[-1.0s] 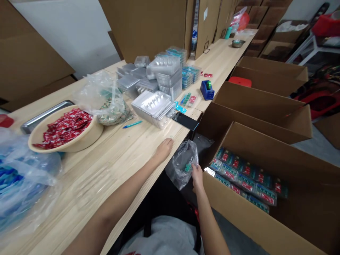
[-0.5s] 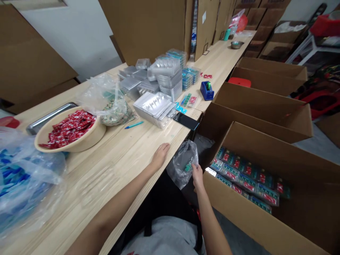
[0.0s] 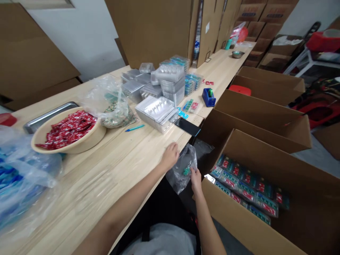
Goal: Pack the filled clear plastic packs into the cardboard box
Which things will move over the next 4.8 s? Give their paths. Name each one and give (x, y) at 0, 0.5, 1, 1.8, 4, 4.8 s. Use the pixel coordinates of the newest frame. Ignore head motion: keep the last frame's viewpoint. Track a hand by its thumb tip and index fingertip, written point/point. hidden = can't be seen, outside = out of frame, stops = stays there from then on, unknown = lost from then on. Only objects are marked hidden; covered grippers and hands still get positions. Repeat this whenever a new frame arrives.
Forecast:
clear plastic bag with a few green scraps: (183, 170) (183, 169) (182, 169) (183, 170) (180, 186) (189, 143)
left hand: (179, 150)/(180, 145) (174, 154)/(176, 151) (157, 142)/(149, 139) (176, 149)/(178, 147) (184, 198)/(185, 200) (174, 146)/(176, 144)

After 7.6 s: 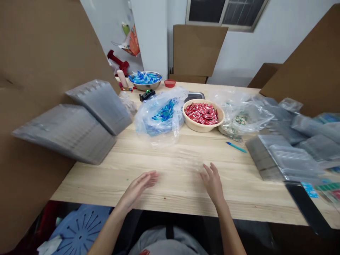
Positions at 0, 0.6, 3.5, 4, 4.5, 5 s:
clear plastic blister tray: (189, 159) (197, 162) (212, 149) stops
left hand: (151, 177)/(156, 175) (171, 177)/(173, 174) unknown
right hand: (203, 173)/(204, 167) (208, 177)/(207, 174) (207, 193)/(204, 187) (206, 195)/(204, 188) (251, 126)/(259, 120) (239, 126)/(238, 125)

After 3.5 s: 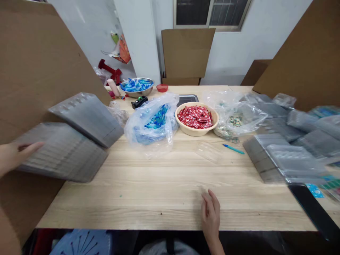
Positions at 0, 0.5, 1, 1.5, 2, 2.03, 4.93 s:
right hand: (204, 202)/(202, 195) (204, 204)/(201, 197) (243, 127)/(251, 120) (232, 127)/(231, 126) (240, 154)/(236, 155) (240, 154)/(237, 154) unknown

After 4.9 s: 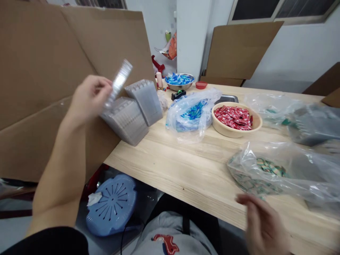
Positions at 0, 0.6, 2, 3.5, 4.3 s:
clear plastic blister tray: (118, 85) (189, 179) (161, 170) (158, 176) (166, 168)
clear plastic blister tray: hidden hidden (202, 174) (200, 176) (202, 184)
left hand: (112, 91)/(114, 92) (184, 192)/(185, 195) (157, 180)/(152, 182) (147, 168)/(146, 165) (189, 185)/(192, 177)

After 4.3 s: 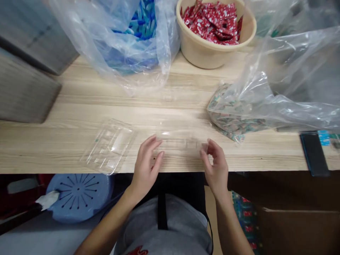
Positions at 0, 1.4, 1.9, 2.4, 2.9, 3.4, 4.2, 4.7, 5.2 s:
clear bag full of small green packets: (266, 99) (266, 99) (270, 103) (272, 111) stops
clear plastic blister tray: (109, 146) (135, 148) (142, 157) (146, 155) (146, 154) (143, 154) stops
clear plastic blister tray: (181, 143) (193, 144) stops
bunch of small green packets: hidden hidden hidden hidden (263, 108) (325, 95) outside outside outside
left hand: (161, 154)/(163, 142) (149, 169)/(160, 158) (160, 176)/(174, 175) (162, 169)/(175, 166) (161, 165)/(173, 161) (217, 137)/(236, 124) outside outside outside
right hand: (201, 151)/(205, 139) (202, 144)/(203, 126) (257, 96)/(263, 98) (233, 116)/(231, 113) (264, 109)/(253, 112) outside/(324, 89) outside outside outside

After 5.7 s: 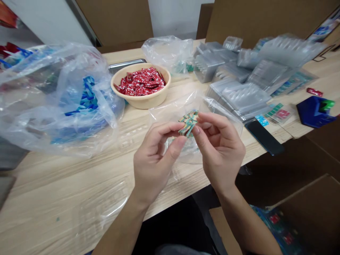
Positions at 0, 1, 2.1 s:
bunch of small green packets: (188, 125) (142, 153) (164, 152)
left hand: (185, 136)/(183, 127) (140, 158)/(137, 149) (160, 156)/(154, 141)
right hand: (193, 126)/(194, 114) (179, 126)/(174, 128) (174, 160)/(160, 144)

